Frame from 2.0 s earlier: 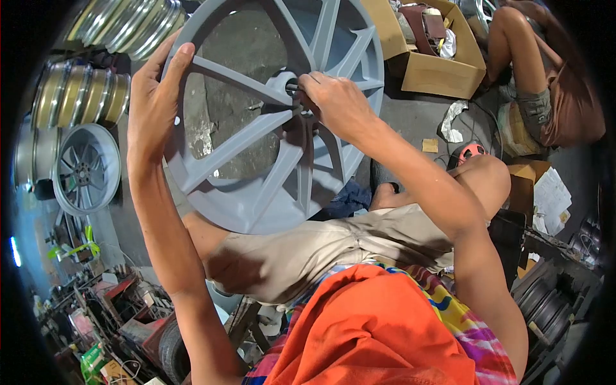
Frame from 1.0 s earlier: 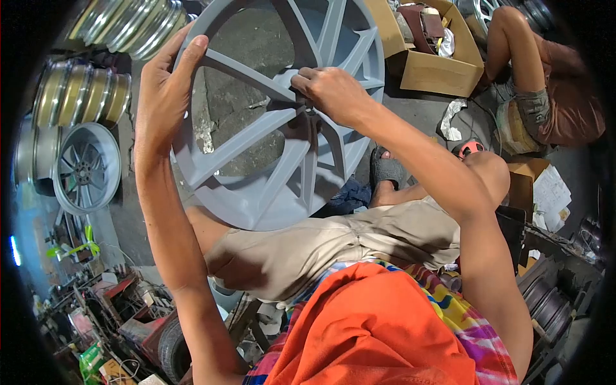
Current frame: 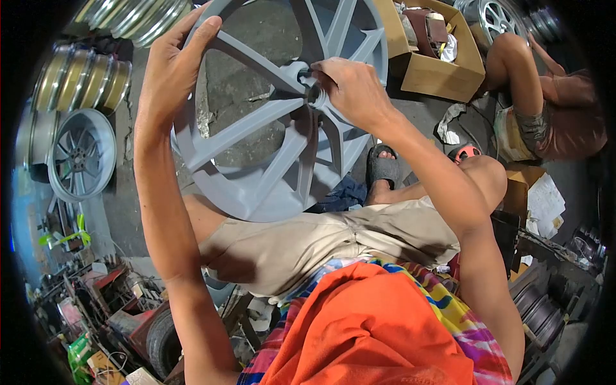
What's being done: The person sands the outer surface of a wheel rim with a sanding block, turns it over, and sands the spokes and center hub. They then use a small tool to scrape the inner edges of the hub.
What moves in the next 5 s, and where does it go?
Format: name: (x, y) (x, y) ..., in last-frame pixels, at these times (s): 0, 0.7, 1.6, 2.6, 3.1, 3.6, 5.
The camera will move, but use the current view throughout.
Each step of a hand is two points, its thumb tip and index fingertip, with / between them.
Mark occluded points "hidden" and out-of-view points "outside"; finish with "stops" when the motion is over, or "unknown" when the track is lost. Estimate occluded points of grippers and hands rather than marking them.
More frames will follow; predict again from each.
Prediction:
small dark scraping tool: (310, 74) (326, 71) (319, 68) (324, 70) (316, 76) stops
left hand: (219, 22)/(212, 14) (197, 35)/(199, 26) (190, 38)/(183, 32) (187, 42)/(180, 35) (184, 42)/(174, 36) stops
right hand: (326, 82)/(319, 77) (333, 78)/(334, 74) (325, 75)/(330, 76) (331, 75)/(332, 78) (322, 78)/(326, 77) (317, 75)/(325, 76) (328, 81)/(330, 80)

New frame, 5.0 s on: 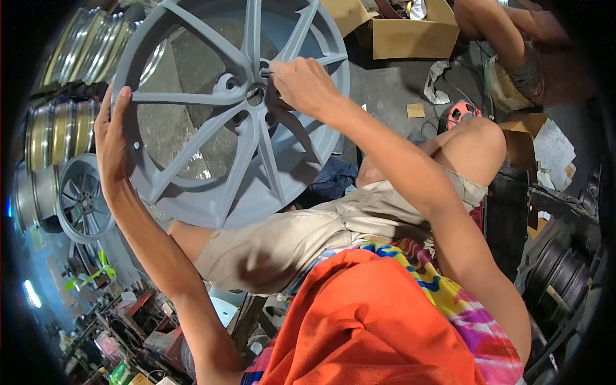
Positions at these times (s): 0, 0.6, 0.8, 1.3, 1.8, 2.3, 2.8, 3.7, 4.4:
small dark scraping tool: (268, 72) (266, 66) (264, 66) (269, 71) (284, 87) (280, 94) (286, 92) stops
right hand: (276, 73)/(279, 71) (279, 70)/(278, 67) (282, 70)/(278, 67) (276, 71)/(280, 67) (292, 95)/(293, 91) (288, 92)/(291, 91) (296, 96)/(299, 94) (282, 89)/(286, 95) (289, 93)/(296, 94)

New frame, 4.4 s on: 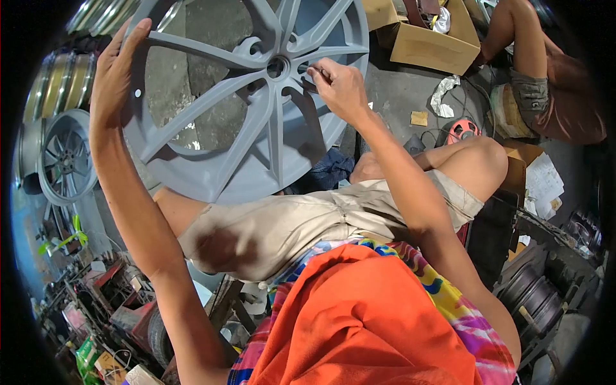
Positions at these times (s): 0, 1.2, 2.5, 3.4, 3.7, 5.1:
gray primed spoked wheel rim: (268, 71) (269, 64) (282, 41) (272, 48) (270, 49) (272, 57)
small dark scraping tool: (308, 70) (291, 87) (304, 59) (291, 71) (289, 73) (290, 80)
left hand: (145, 26)/(147, 18) (152, 8)/(157, 1) outside outside outside outside
right hand: (312, 74)/(318, 77) (296, 92)/(299, 92) (310, 65)/(309, 62) (291, 75)/(296, 73) (288, 76)/(293, 75) (297, 90)/(298, 81)

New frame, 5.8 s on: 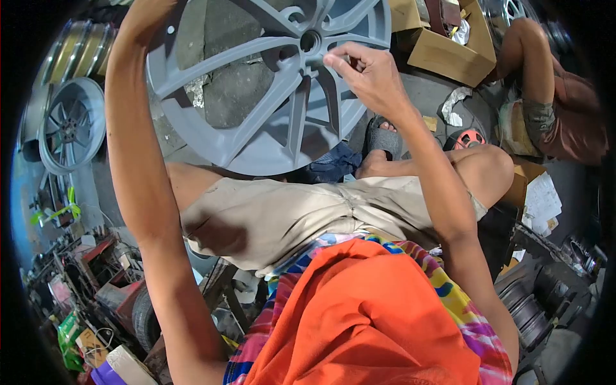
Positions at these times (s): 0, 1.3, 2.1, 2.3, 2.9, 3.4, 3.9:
gray primed spoked wheel rim: (298, 45) (302, 46) (302, 46) (302, 46) (307, 45) stops
small dark scraping tool: (322, 62) (304, 62) (306, 61) (304, 58) (310, 60) (296, 59) (298, 59)
right hand: (325, 67)/(330, 65) (315, 65)/(321, 60) (311, 68)/(313, 58) (308, 65)/(308, 55) (309, 62)/(313, 62) (300, 57)/(305, 60) (306, 61)/(310, 65)

